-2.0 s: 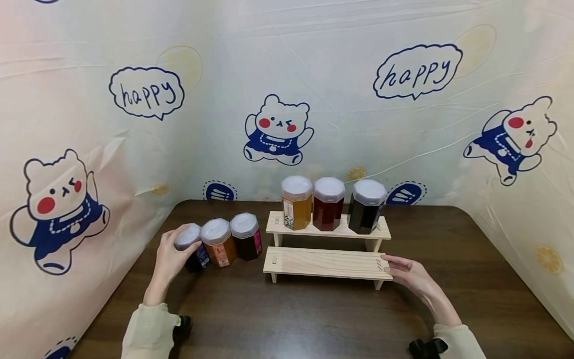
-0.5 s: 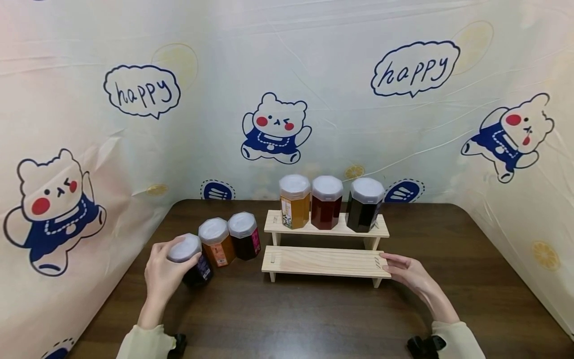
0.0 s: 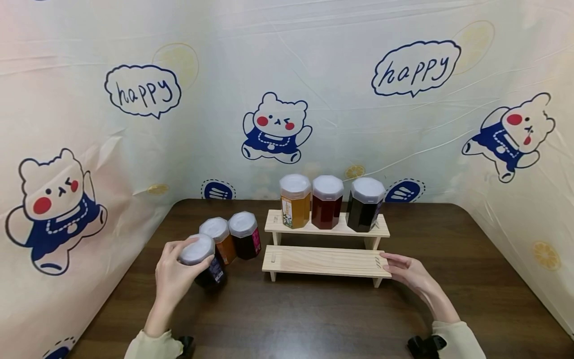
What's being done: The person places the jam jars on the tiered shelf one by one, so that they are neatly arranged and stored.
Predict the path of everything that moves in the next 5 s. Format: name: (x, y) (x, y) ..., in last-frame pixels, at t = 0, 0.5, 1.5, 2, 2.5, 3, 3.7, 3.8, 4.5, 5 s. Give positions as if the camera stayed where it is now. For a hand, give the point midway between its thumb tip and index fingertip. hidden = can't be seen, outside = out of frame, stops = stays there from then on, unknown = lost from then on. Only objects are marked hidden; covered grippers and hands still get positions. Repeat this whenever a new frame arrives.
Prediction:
dark jam jar with purple label: (203, 262) (221, 260) (267, 250) (294, 250) (324, 250) (345, 250) (363, 250) stops
left hand: (195, 250) (214, 249) (264, 241) (294, 241) (326, 243) (346, 241) (365, 243) (366, 242) (367, 240) (357, 241)

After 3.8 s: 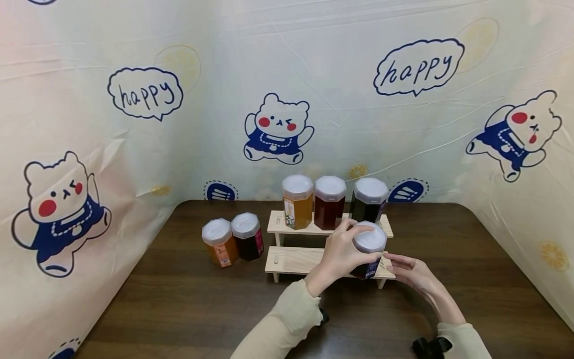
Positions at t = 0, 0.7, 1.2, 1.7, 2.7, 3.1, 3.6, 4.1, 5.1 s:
left hand: (369, 243) (370, 241) (359, 241) (332, 240) (248, 221) (226, 224) (217, 229) (216, 232) (206, 226)

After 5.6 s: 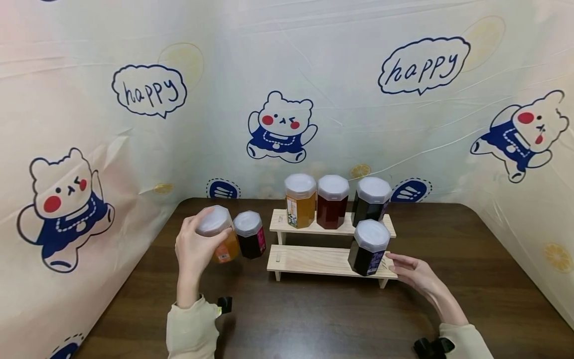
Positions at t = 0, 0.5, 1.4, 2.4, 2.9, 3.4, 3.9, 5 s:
orange jam jar with orange label: (220, 235) (243, 236) (297, 246) (332, 248) stops
left hand: (212, 220) (239, 221) (297, 233) (332, 236) (337, 235) (334, 237) (322, 235) (267, 217)

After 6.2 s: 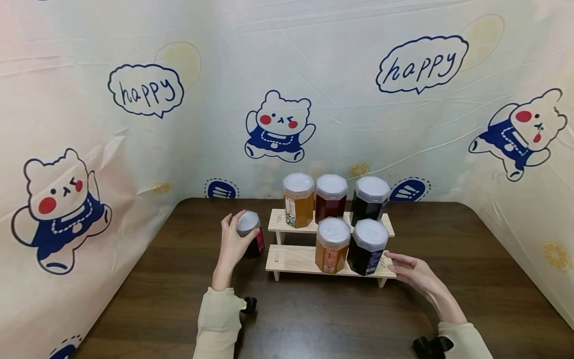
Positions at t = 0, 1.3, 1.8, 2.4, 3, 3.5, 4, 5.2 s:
dark jam jar with pink label: (249, 234) (249, 235) (248, 235) (246, 231) (249, 228) (262, 231) (276, 234) (296, 244)
left hand: (243, 221) (244, 224) (243, 224) (240, 219) (242, 216) (258, 218) (273, 223) (293, 233)

